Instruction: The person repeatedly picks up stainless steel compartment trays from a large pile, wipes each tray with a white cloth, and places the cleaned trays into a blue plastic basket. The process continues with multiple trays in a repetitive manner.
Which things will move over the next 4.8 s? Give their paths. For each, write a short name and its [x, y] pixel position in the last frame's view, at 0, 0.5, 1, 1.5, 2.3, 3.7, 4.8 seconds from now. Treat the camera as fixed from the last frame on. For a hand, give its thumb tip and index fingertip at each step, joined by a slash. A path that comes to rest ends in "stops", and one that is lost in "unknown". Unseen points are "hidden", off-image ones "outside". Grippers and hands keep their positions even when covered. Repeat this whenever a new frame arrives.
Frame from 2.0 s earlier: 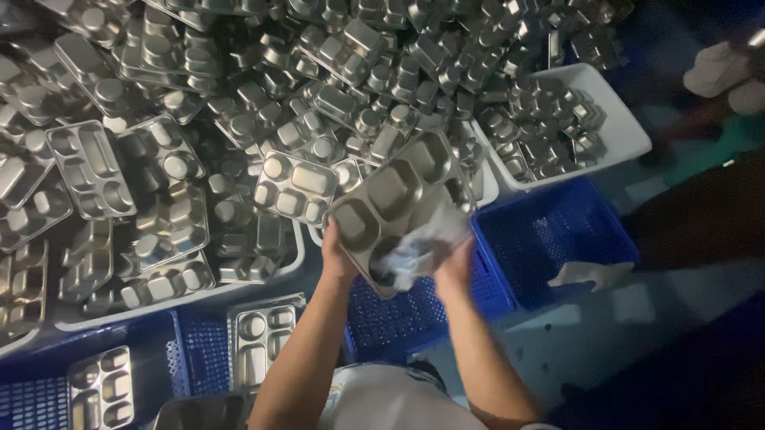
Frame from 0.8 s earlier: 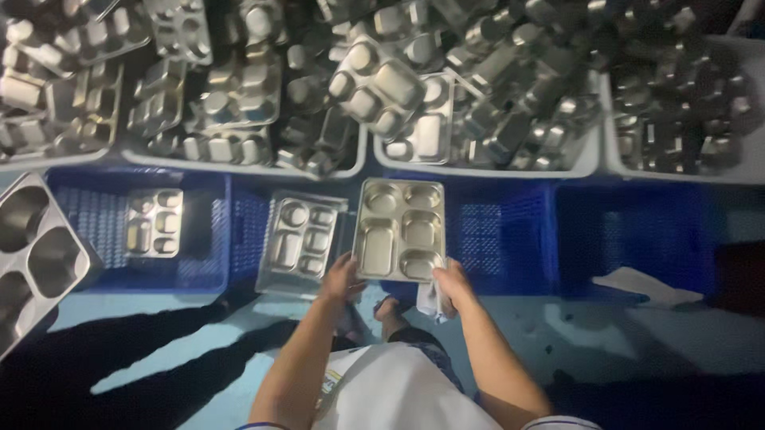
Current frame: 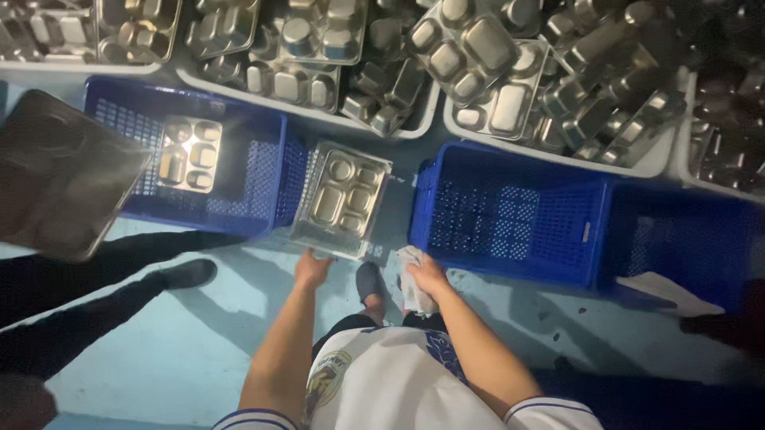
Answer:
white wiping cloth: [415, 281] [460, 233] [459, 194] [455, 169] [468, 84] [509, 193] [603, 191]
steel compartment tray: [464, 48] [464, 48] [464, 48] [449, 99] [508, 54] [534, 108] [529, 180]
left hand: [332, 258]/[310, 246] [438, 230]/[445, 222] [456, 181]/[460, 178] [419, 93]/[403, 87] [423, 70]/[433, 89] [396, 150]/[427, 120] [421, 144]/[449, 125]
right hand: [408, 265]/[411, 251] [476, 227]/[472, 218] [472, 197]/[460, 193] [468, 163]/[462, 162] [440, 102]/[469, 83] [550, 165]/[539, 162] [601, 193]/[615, 180]

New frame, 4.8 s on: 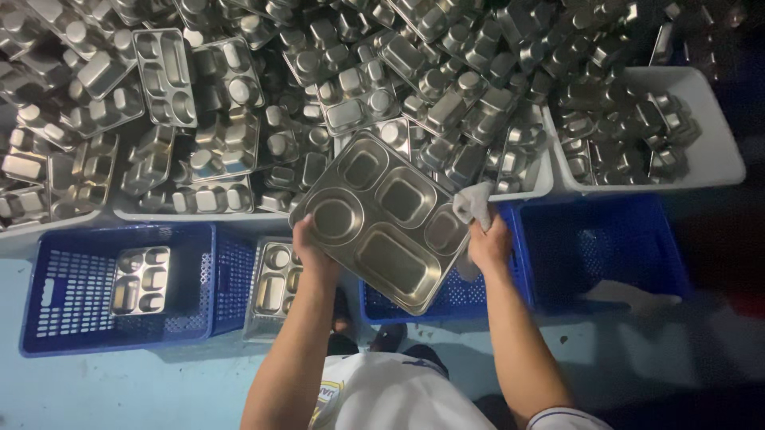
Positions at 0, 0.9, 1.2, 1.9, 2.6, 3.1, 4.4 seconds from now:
white wiping cloth: [473, 215] [463, 258] [444, 262] [365, 342] [346, 283] [395, 281] [378, 333]
steel compartment tray: [382, 221] [364, 221] [367, 226] [325, 301] [340, 274] [354, 299] [335, 318]
left hand: [305, 216]/[327, 198] [277, 209]/[302, 186] [292, 218]/[313, 207] [293, 327]/[296, 320] [333, 329]/[311, 296] [299, 315]/[309, 324] [294, 358]/[282, 352]
right hand: [471, 217]/[480, 204] [487, 239]/[460, 230] [436, 250]/[440, 235] [359, 324]/[372, 316] [340, 285]/[353, 272] [384, 271]/[388, 273] [367, 321]/[381, 331]

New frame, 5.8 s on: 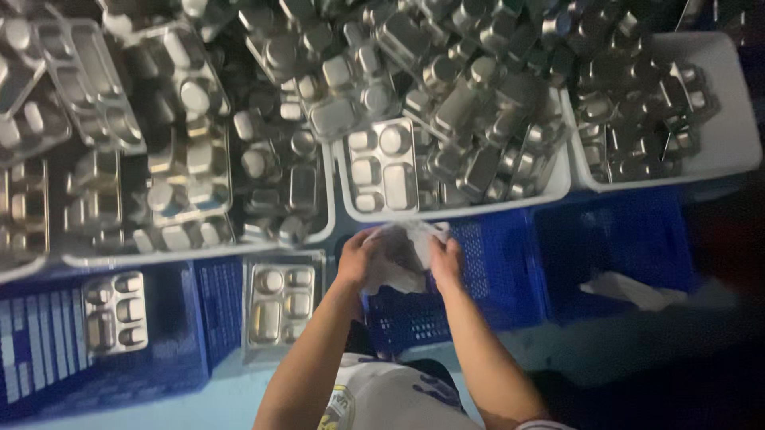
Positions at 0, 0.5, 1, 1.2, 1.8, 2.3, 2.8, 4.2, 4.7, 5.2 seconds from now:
white wiping cloth: [400, 254] [361, 183] [355, 99] [364, 97] [384, 147] [371, 150] [388, 145] [450, 182] [445, 184] [449, 175]
steel compartment tray: [290, 50] [290, 50] [290, 50] [290, 50] [300, 63] [315, 91] [333, 112] [407, 63] [452, 58] [416, 63]
left hand: [376, 240]/[381, 231] [350, 167]/[365, 176] [304, 29]/[307, 25] [304, 42]/[305, 47] [286, 111]/[294, 110] [301, 142]/[311, 138] [302, 155]/[322, 159] [330, 157]/[349, 175] [347, 136]/[371, 157] [323, 124]/[353, 135]
right hand: [430, 237]/[431, 236] [375, 189]/[386, 175] [376, 96]/[369, 93] [389, 102]/[383, 99] [395, 150]/[397, 146] [380, 153]/[379, 149] [388, 145]/[388, 144] [491, 148]/[476, 135] [492, 138]/[473, 123] [483, 131]/[476, 127]

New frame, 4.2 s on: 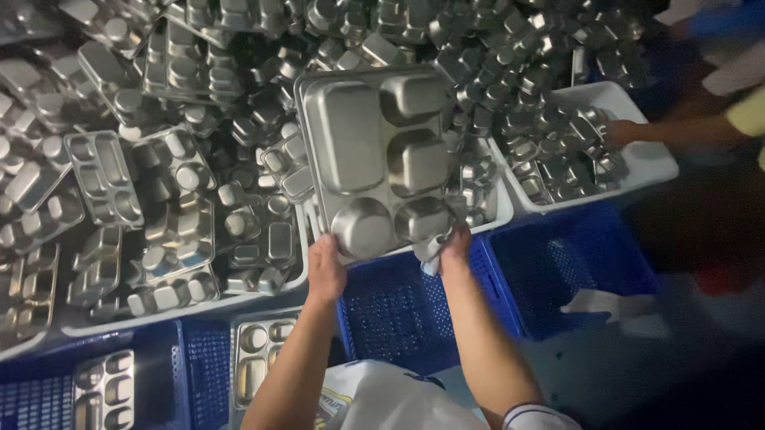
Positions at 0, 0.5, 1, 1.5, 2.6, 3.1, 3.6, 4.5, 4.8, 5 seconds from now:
white wiping cloth: [433, 248] [425, 246] [431, 243] [399, 231] [505, 233] [552, 229] [414, 236] [437, 285] [392, 349] [363, 400]
steel compartment tray: [377, 161] [400, 152] [381, 160] [361, 187] [398, 254] [401, 228] [383, 217] [341, 295] [322, 314] [310, 361]
left hand: [330, 233]/[346, 247] [338, 210]/[358, 223] [321, 205]/[344, 212] [319, 214]/[342, 205] [344, 246]/[345, 206] [321, 230]/[342, 213] [337, 236]/[328, 202] [293, 278]/[282, 251] [292, 344]/[280, 340] [291, 399]/[286, 386]
right hand: [459, 216]/[446, 208] [453, 205]/[436, 197] [450, 204]/[445, 203] [396, 254]/[398, 232] [534, 208]/[530, 203] [524, 227]/[566, 207] [390, 265]/[391, 259] [406, 255]/[408, 251] [375, 317]/[373, 318] [354, 366]/[355, 367]

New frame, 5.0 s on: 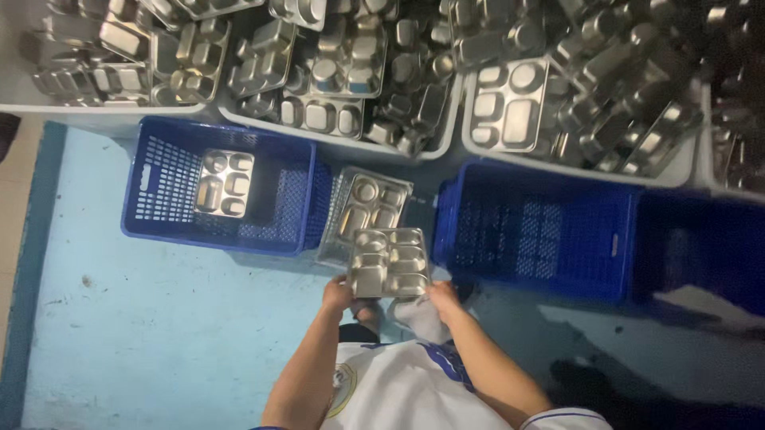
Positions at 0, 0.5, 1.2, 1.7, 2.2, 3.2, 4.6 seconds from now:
white wiping cloth: [418, 317] [413, 304] [445, 183] [463, 153] [515, 166] [482, 107] [484, 89]
steel compartment tray: [388, 263] [365, 223] stops
steel compartment tray: [488, 30] [488, 30] [488, 30] [488, 30] [483, 65] [432, 49] [473, 69]
left hand: [354, 284]/[351, 270] [359, 283]/[345, 261] [422, 177]/[417, 170] [467, 147]/[468, 148] [425, 91]/[420, 98] [342, 113]/[363, 103] [364, 139]/[390, 119]
right hand: [422, 284]/[421, 285] [404, 287]/[418, 276] [457, 187]/[467, 177] [480, 156]/[473, 156] [526, 180]/[520, 174] [481, 148]/[488, 127] [449, 159]/[470, 113]

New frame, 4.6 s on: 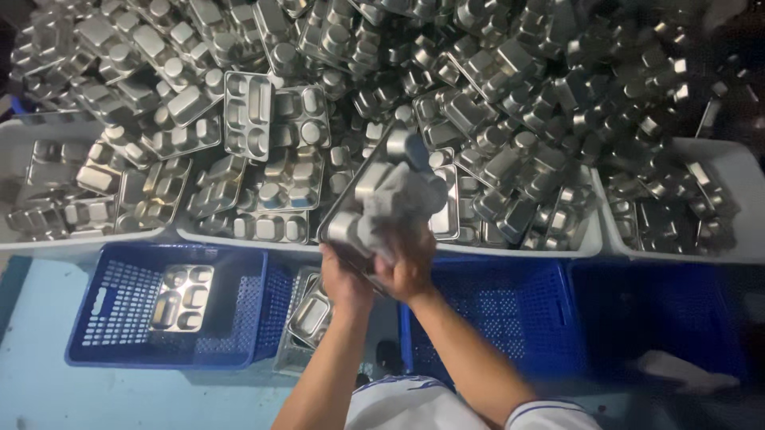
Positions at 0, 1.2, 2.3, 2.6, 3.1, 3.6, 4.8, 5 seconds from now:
white wiping cloth: [399, 205] [441, 199] [431, 256] [392, 223] [337, 300] [385, 394] [414, 253] [388, 224]
steel compartment tray: [377, 201] [371, 227] [348, 233] [335, 233] [313, 255] [352, 336] [340, 301] [340, 301]
left hand: [319, 247]/[339, 230] [289, 268]/[310, 247] [317, 290]/[320, 256] [304, 296]/[311, 250] [289, 312]/[293, 270] [320, 351]/[323, 334] [389, 252]/[399, 245] [406, 244]/[414, 236]
right hand: [384, 256]/[391, 222] [434, 179]/[437, 166] [414, 241]/[423, 236] [370, 254]/[369, 242] [297, 334]/[307, 312] [376, 370]/[383, 368] [430, 265]/[436, 236] [420, 244]/[417, 210]

